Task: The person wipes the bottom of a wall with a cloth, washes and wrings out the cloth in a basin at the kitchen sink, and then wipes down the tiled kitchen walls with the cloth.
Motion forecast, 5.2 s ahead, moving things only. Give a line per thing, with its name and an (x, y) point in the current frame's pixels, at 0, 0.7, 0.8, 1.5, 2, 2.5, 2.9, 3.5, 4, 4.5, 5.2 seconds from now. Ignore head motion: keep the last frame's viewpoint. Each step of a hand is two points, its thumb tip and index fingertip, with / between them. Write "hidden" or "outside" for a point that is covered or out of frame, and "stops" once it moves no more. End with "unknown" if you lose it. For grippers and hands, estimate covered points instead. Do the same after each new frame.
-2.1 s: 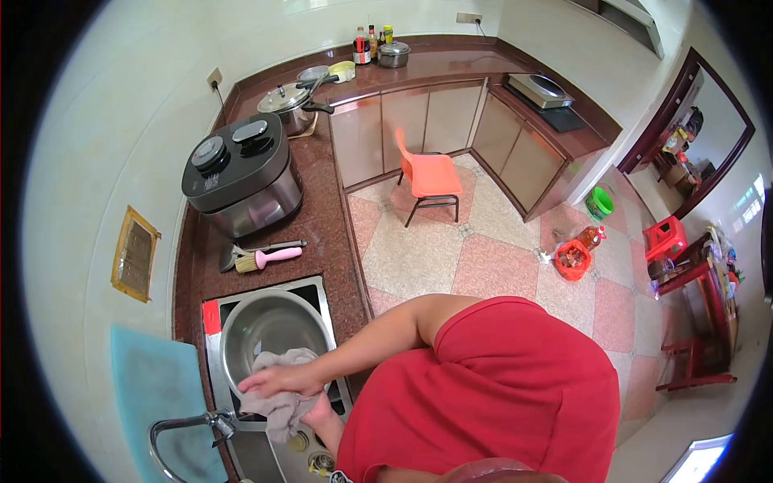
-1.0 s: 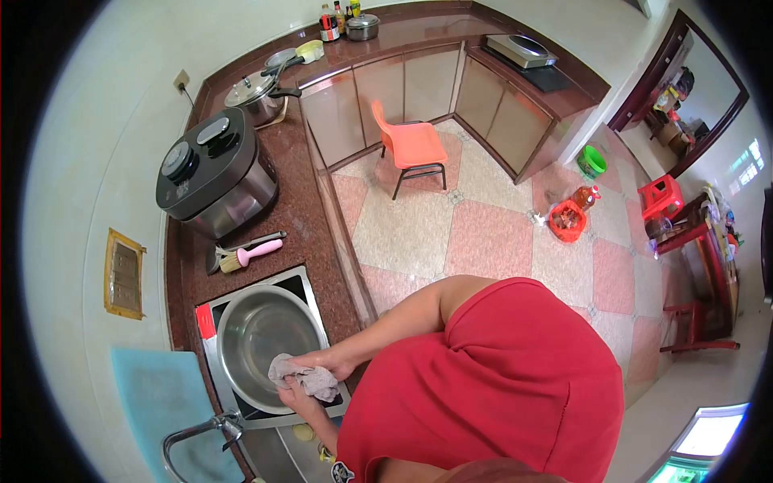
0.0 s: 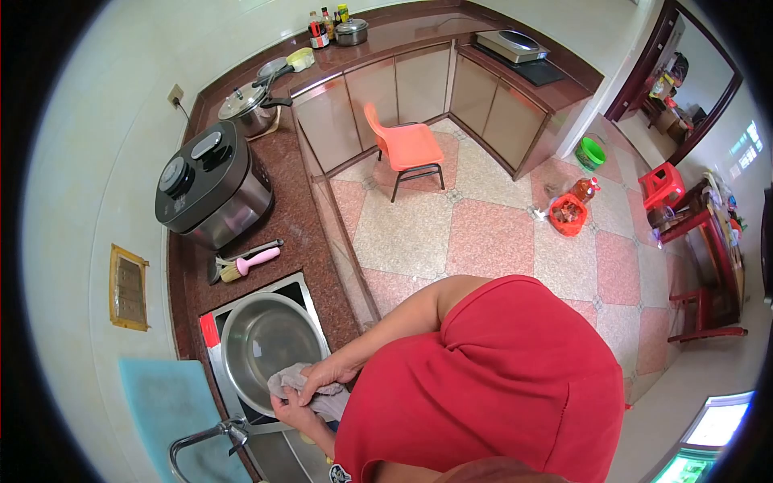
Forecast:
grey cleaning cloth: (307, 389) (285, 376) (280, 373) (273, 373) (262, 377) (426, 450) (511, 411) (604, 379) (633, 404) (681, 379) (681, 402)
left hand: (285, 383)/(280, 379) (280, 388)/(258, 387) (279, 393)/(265, 388) (280, 414)/(269, 403) (292, 460)/(286, 455) outside/(334, 482) (479, 473)/(475, 477) (605, 387)/(600, 401) (641, 403)/(644, 405) (675, 372)/(678, 375) (686, 366)/(685, 368)
right hand: (300, 404)/(291, 403) (271, 365)/(263, 379) (272, 366)/(260, 375) (264, 348)/(254, 356) (233, 346)/(233, 370) (337, 442)/(363, 460) (509, 430)/(507, 432) (601, 392)/(602, 393) (619, 418)/(620, 408) (685, 371)/(685, 376) (683, 394)/(682, 399)

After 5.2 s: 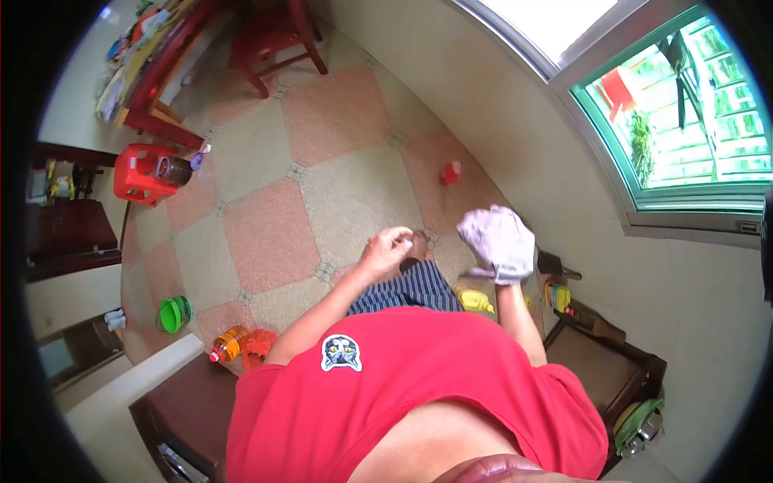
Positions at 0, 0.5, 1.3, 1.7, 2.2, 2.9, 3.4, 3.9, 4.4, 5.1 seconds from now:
grey cleaning cloth: (499, 243) (506, 164) (461, 74) (476, 77) (455, 89) (433, 65) (464, 102) (446, 93) (462, 102) (456, 81)
left hand: (408, 245)/(409, 233) (433, 166)/(433, 159) (479, 91)/(474, 81) (473, 78)/(469, 72) (469, 91)/(464, 88) (449, 70)/(445, 66) (479, 107)/(476, 101) (456, 90)/(454, 81) (478, 112)/(477, 101) (472, 86)/(469, 73)
right hand: (478, 236)/(486, 226) (490, 165)/(495, 161) (478, 165)/(478, 161) (486, 195)/(483, 193) (524, 155)/(522, 150) (533, 149)/(530, 145) stops

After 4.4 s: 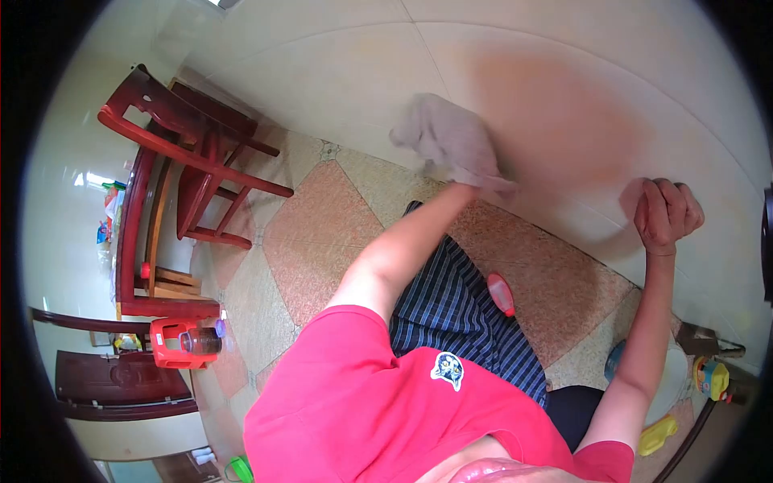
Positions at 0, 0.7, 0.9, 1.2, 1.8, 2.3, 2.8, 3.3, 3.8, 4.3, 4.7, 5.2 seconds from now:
grey cleaning cloth: (452, 141) (413, 110) (422, 41) (658, 167) outside outside outside outside (693, 129) (747, 186) hidden (738, 188)
left hand: (493, 144)/(479, 122) (449, 99)/(425, 79) (514, 86)/(493, 54) (637, 171)/(652, 124) outside outside outside (579, 4)/outside (721, 200)/(747, 174) (571, 129)/(617, 131) (560, 103)/(591, 101) (562, 86)/(582, 78)
right hand: (652, 187)/(647, 183) (650, 185)/(646, 180) (648, 185)/(646, 181) (647, 191)/(644, 188) (654, 186)/(649, 186) (654, 189)/(651, 189) (654, 189)/(651, 189) (653, 191)/(652, 193) (628, 163)/(665, 147) unknown

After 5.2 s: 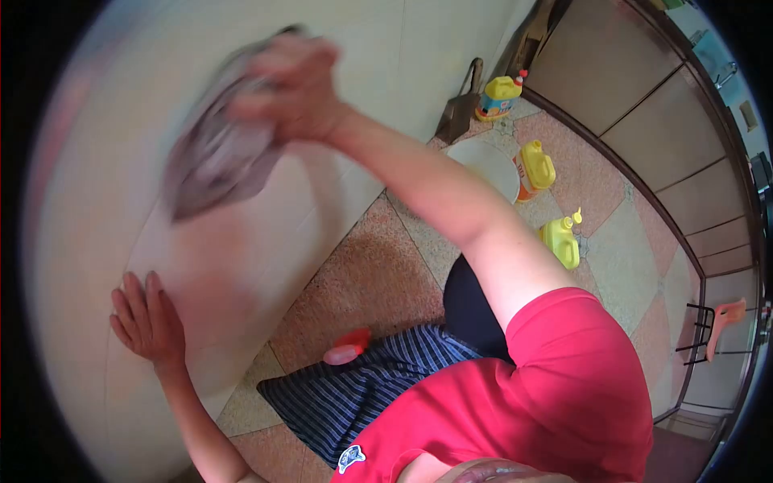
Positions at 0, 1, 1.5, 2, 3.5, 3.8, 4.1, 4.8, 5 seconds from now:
grey cleaning cloth: (225, 135) (427, 193) (440, 174) hidden hidden (325, 207) (382, 158) (375, 182) (389, 180)
white and blue plastic bucket: (483, 169) (492, 190) (517, 198) stops
right hand: (247, 127)/(239, 118) (435, 195)/(444, 179) (459, 156)/(455, 152) unknown

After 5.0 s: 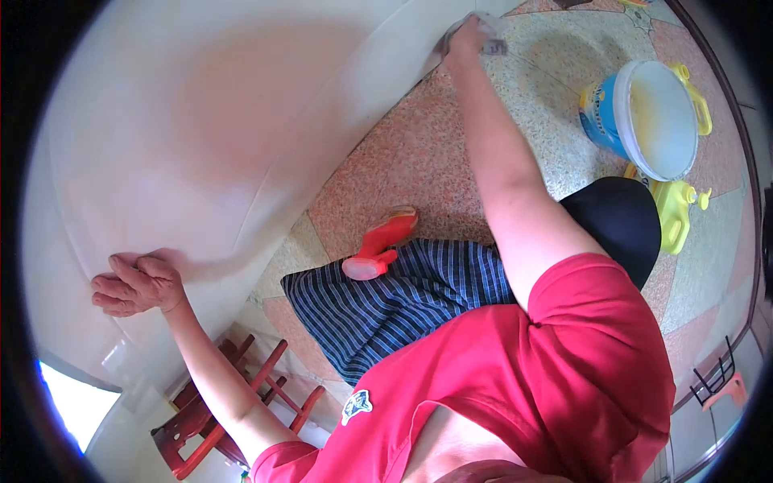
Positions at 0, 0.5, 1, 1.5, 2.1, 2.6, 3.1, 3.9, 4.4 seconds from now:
grey cleaning cloth: (476, 34) (449, 52) (354, 137) (373, 125) (467, 44) (376, 141) (461, 33) (459, 21) outside
left hand: (131, 262)/(112, 250) (131, 260)/(110, 249) (128, 263)/(111, 250) (145, 228)/(125, 216) (142, 227)/(128, 218) (147, 230)/(127, 216) (138, 251)/(114, 241) (131, 259)/(109, 251) (133, 260)/(112, 252)
right hand: (468, 20)/(466, 24) (453, 34)/(446, 37) (337, 158)/(348, 143) (351, 141)/(359, 137) (455, 43)/(463, 41) (338, 163)/(342, 153) (448, 33)/(451, 27) (434, 23)/(452, 10) (264, 30)/outside

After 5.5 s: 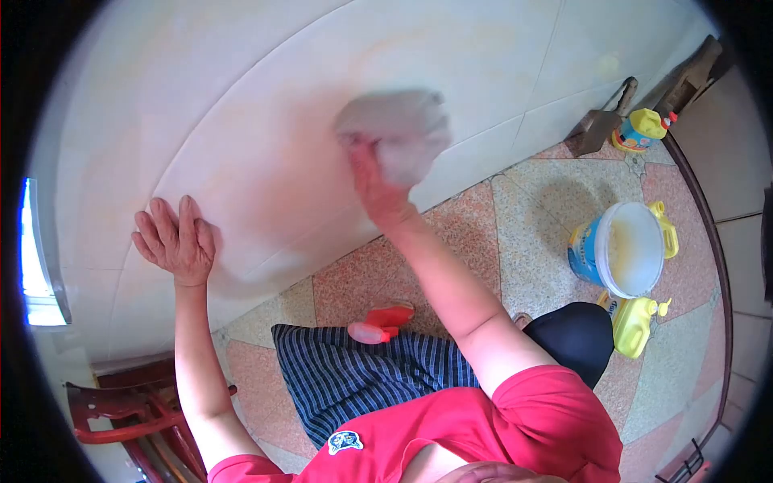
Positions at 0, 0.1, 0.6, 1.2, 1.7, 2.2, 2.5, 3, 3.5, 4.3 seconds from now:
grey cleaning cloth: (396, 130) (400, 124) (444, 93) (349, 208) (514, 101) (403, 166) (515, 129) (385, 172) (330, 208) (293, 261)
left hand: (194, 218)/(183, 192) (191, 217)/(179, 190) (192, 216)/(179, 189) (192, 213)/(182, 190) (206, 208)/(199, 186) (196, 211)/(185, 188) (196, 211)/(184, 187) (190, 214)/(180, 189) (217, 211)/(202, 190) (271, 292)/(273, 290)
right hand: (372, 131)/(391, 102) (363, 125)/(386, 88) (400, 93)/(412, 79) (334, 204)/(337, 177) (488, 93)/(494, 89) (377, 171)/(396, 159) (517, 116)/(523, 117) (364, 177)/(396, 151) (315, 206)/(322, 188) (258, 195)/(244, 181)

